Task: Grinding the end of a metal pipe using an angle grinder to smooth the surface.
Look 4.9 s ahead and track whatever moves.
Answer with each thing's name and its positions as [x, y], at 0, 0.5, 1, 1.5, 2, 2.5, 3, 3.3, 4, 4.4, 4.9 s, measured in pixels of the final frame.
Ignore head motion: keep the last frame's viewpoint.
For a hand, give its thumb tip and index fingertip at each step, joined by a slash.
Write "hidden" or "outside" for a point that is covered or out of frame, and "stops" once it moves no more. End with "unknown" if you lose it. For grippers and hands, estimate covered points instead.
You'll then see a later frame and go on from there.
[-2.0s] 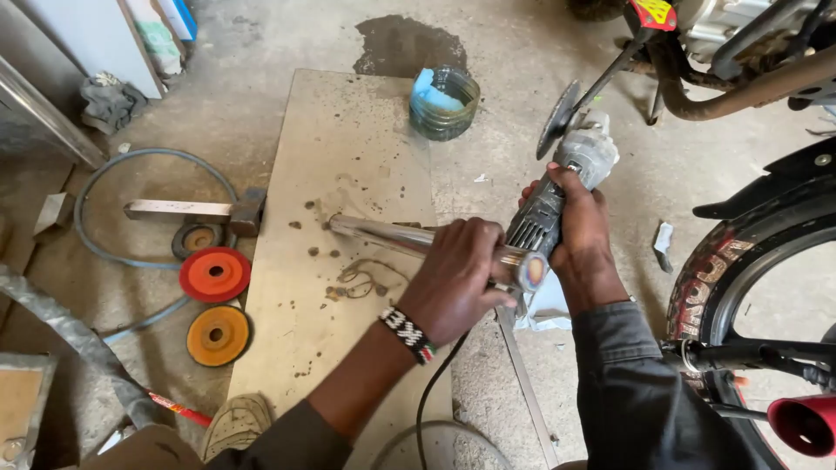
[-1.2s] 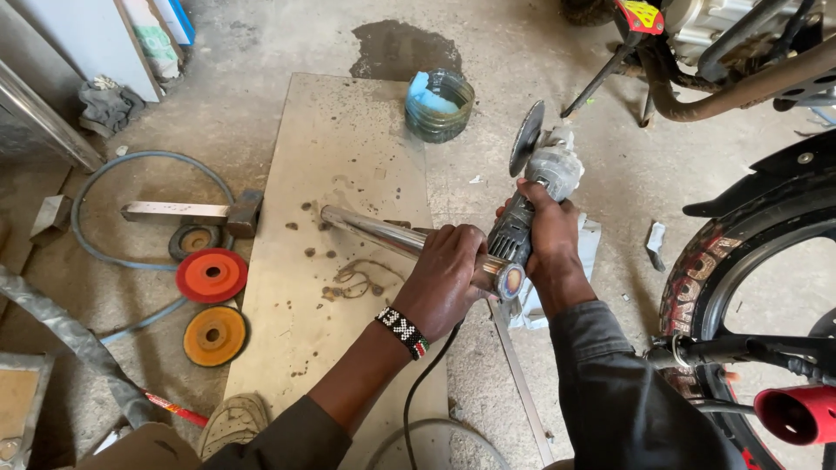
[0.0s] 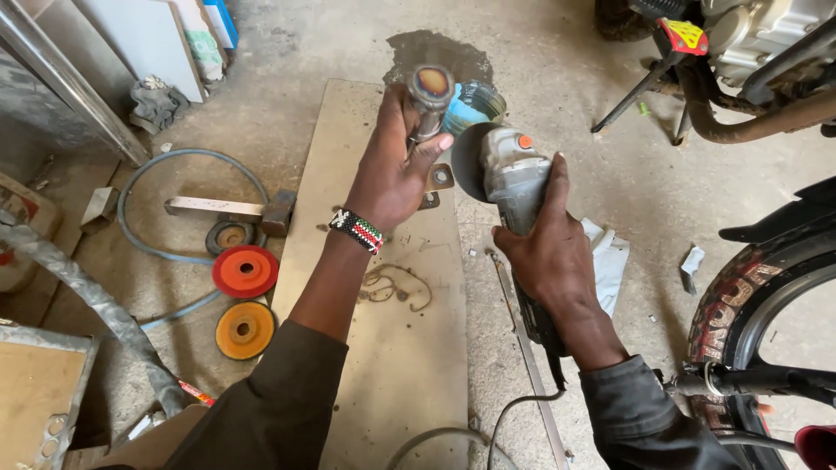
steel pipe with welded cap and brackets: [426, 120] [436, 114] [447, 120] [444, 126] [409, 126] [409, 128] [406, 131] [399, 132] [383, 132] [312, 158] [324, 159]
grey corded angle grinder: [520, 204] [505, 208] [505, 211] [500, 215] [488, 203] [478, 204] [483, 199] [475, 197] [507, 209] [466, 217] [440, 224]
left hand: [450, 130]/[432, 91] [449, 131]/[438, 108] [459, 134]/[444, 118] [460, 140]/[438, 134] [426, 140]/[416, 120] [428, 142]/[419, 107] [425, 145]/[414, 107] [419, 143]/[407, 101] [411, 143]/[397, 112] [341, 165]/[325, 132] [351, 168]/[333, 146]
right hand: [499, 233]/[565, 154] [495, 246]/[535, 168] [497, 247]/[539, 168] [491, 251]/[530, 171] [482, 243]/[519, 158] [475, 245]/[508, 157] [480, 239]/[514, 154] [470, 238]/[505, 149] [478, 225]/[522, 203] [457, 262]/[491, 157] [449, 272]/[459, 159]

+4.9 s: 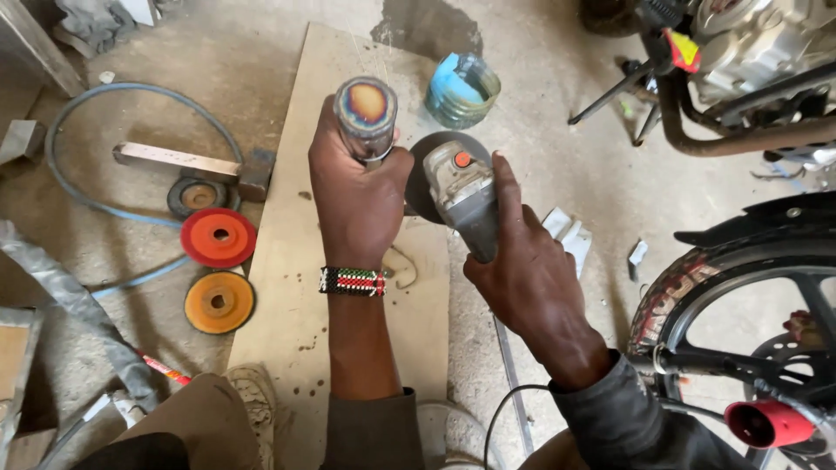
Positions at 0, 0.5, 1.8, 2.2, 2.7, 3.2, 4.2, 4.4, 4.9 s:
steel pipe with welded cap and brackets: [370, 138] [372, 139] [328, 133] [332, 139] [346, 138] [345, 137] stops
grey corded angle grinder: [474, 217] [472, 209] [476, 196] [468, 191] [452, 191] [456, 177] [456, 170] [445, 183] [455, 172]
left hand: [397, 151]/[385, 126] [399, 150]/[382, 128] [369, 139]/[357, 120] [367, 147]/[363, 133] [379, 140]/[369, 125] [379, 143]/[369, 131] [383, 136]/[367, 133] [382, 135]/[371, 125] [381, 136]/[368, 123]
right hand: [477, 265]/[502, 153] [478, 256]/[499, 150] [473, 248]/[505, 136] [478, 241]/[485, 136] [465, 241]/[469, 134] [465, 228]/[476, 119] [468, 218]/[482, 110] [462, 233]/[462, 126] [468, 223]/[478, 113]

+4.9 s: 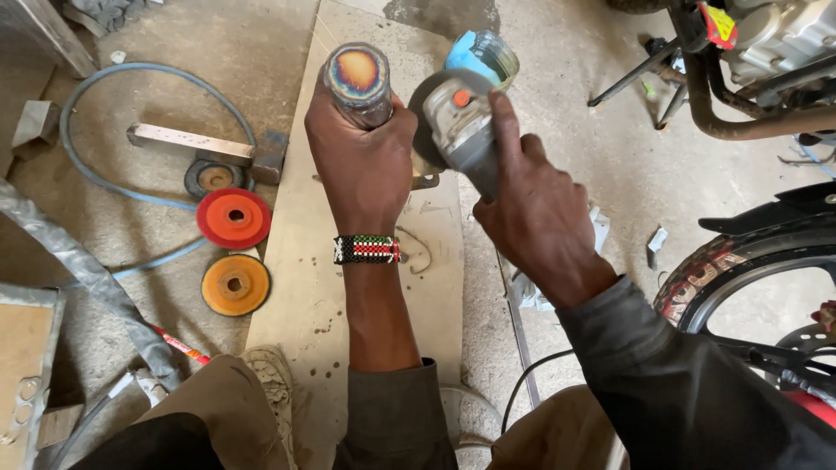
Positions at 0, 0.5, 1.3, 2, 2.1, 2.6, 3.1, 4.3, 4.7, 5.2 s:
grey corded angle grinder: [477, 153] [475, 171] [482, 161] [476, 160] [472, 171] [497, 148] [513, 143] [480, 155] [472, 148] [471, 166]
left hand: [403, 114]/[390, 99] [404, 106]/[390, 93] [406, 109]/[393, 93] [405, 108]/[392, 93] [399, 108]/[385, 98] [394, 108]/[379, 87] [405, 103]/[389, 83] [410, 108]/[397, 94] [401, 102]/[385, 111] [395, 95]/[376, 97]
right hand: [489, 206]/[503, 90] [497, 222]/[495, 110] [500, 214]/[504, 102] [494, 207]/[502, 96] [492, 222]/[492, 111] [502, 203]/[534, 82] [512, 197]/[556, 74] [495, 208]/[511, 95] [495, 196]/[503, 84] [488, 218]/[506, 104]

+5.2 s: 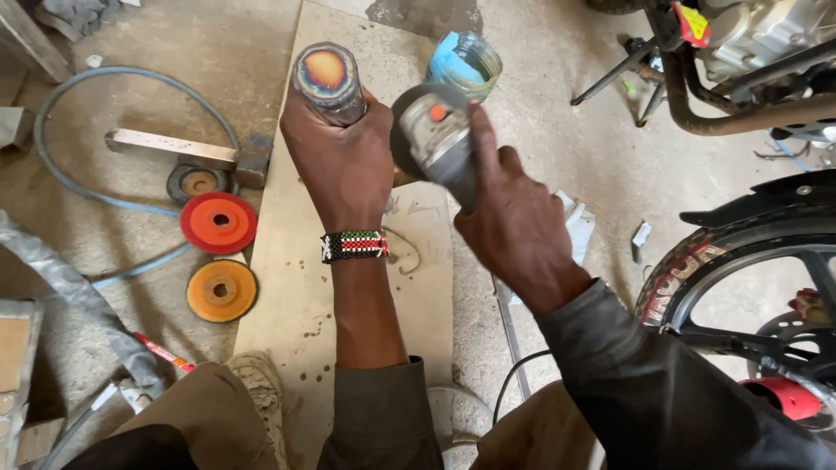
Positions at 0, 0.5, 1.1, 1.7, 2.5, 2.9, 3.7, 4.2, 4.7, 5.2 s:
steel pipe with welded cap and brackets: [337, 104] [301, 97] [386, 100] [391, 102] [384, 101] [395, 102] [386, 103] [386, 100] [396, 103] [399, 106]
grey corded angle grinder: [452, 164] [495, 178] [470, 197] stops
left hand: [373, 96]/[354, 98] [340, 94]/[309, 70] [410, 108]/[389, 81] [416, 112]/[389, 58] [407, 104]/[390, 75] [421, 106]/[406, 75] [408, 103]/[387, 103] [408, 99]/[389, 103] [418, 108]/[401, 103] [421, 110]/[402, 111]
right hand: [471, 215]/[484, 103] [484, 231]/[520, 126] [480, 243]/[488, 157] [476, 243]/[490, 157] [476, 245]/[489, 162] [477, 239]/[494, 153] [476, 243]/[491, 159] [476, 240]/[488, 154] stops

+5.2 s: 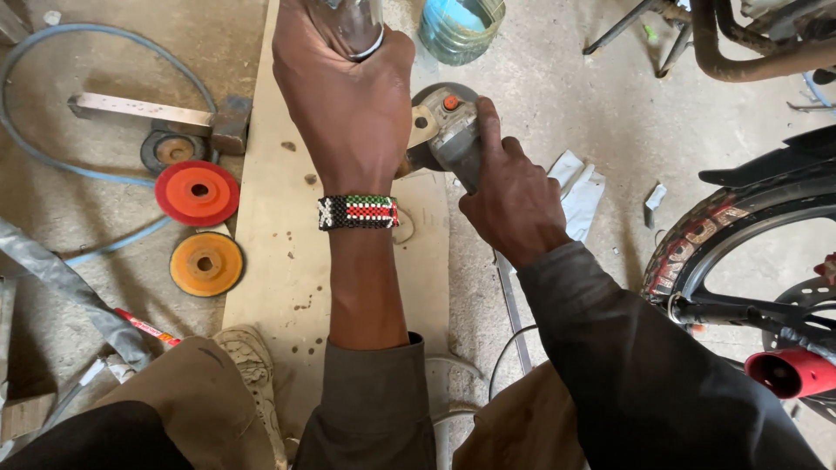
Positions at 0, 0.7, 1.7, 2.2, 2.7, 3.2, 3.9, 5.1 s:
steel pipe with welded cap and brackets: [357, 31] [347, 30] [370, 35] [382, 34] [384, 35] [371, 34] [375, 35] [352, 44]
grey corded angle grinder: [460, 148] [455, 150] [465, 155] [461, 157] [464, 158] [496, 140] [461, 157] [474, 149]
left hand: [387, 38]/[358, 36] [384, 32]/[348, 39] [402, 37]/[353, 57] [415, 36]/[367, 56] [415, 41]/[363, 61] [404, 40]/[377, 39] [411, 38]/[372, 50] [390, 46]/[338, 64]
right hand: [474, 198]/[485, 99] [475, 201]/[481, 100] [485, 202]/[491, 105] [481, 208]/[485, 111] [484, 210]/[490, 112] [502, 185]/[529, 85] [473, 209]/[489, 109] [477, 199]/[501, 97]

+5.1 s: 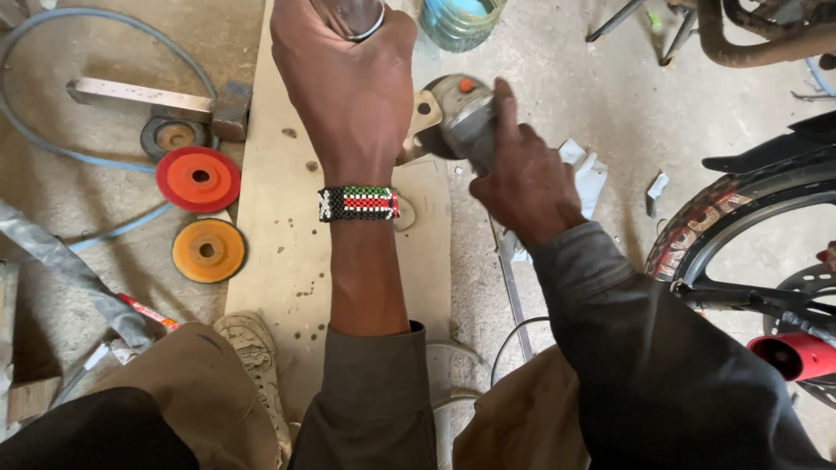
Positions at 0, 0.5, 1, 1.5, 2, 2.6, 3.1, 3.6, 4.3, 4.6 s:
steel pipe with welded cap and brackets: [355, 18] [369, 19] [377, 18] [396, 24] [397, 21] [404, 23] [382, 21] [392, 19] [379, 19] [381, 20]
grey corded angle grinder: [477, 133] [491, 146] [494, 170] [489, 171] [494, 189] [494, 171] [502, 178] [478, 158] [467, 157] [470, 154]
left hand: [393, 21]/[342, 38] [409, 19]/[383, 12] [408, 21]/[357, 41] [432, 24]/[395, 32] [430, 25]/[375, 43] [434, 31]/[376, 50] [416, 27]/[373, 38] [430, 30]/outside [421, 20]/[394, 5] [417, 12]/[382, 30]
right hand: [480, 184]/[504, 79] [497, 199]/[517, 85] [510, 227]/[513, 112] [503, 226]/[498, 113] [503, 247]/[498, 137] [502, 224]/[501, 117] [509, 235]/[517, 119] [491, 210]/[498, 96] [479, 211]/[488, 102] [481, 205]/[492, 101]

